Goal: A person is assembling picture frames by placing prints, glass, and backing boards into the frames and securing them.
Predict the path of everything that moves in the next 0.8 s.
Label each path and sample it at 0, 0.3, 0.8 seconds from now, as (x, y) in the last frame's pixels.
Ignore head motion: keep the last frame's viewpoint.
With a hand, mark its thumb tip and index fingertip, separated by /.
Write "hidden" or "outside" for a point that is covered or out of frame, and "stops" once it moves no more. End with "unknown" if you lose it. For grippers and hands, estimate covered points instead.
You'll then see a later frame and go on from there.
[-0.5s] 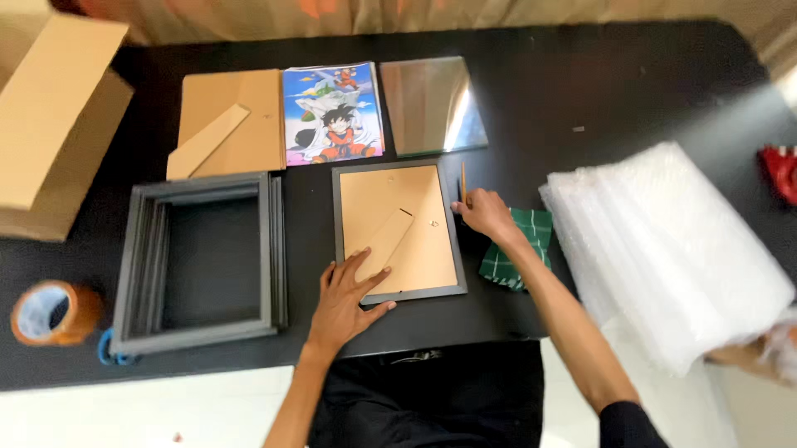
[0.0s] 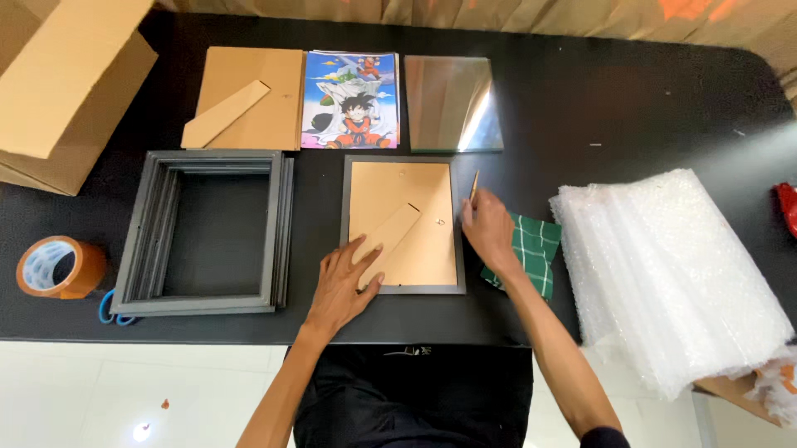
left hand: (383, 276)/(383, 249) (388, 256)/(385, 225) (398, 248)/(385, 221)
right hand: (464, 205)/(475, 214) (445, 219)/(449, 217) (452, 220)/(452, 217)

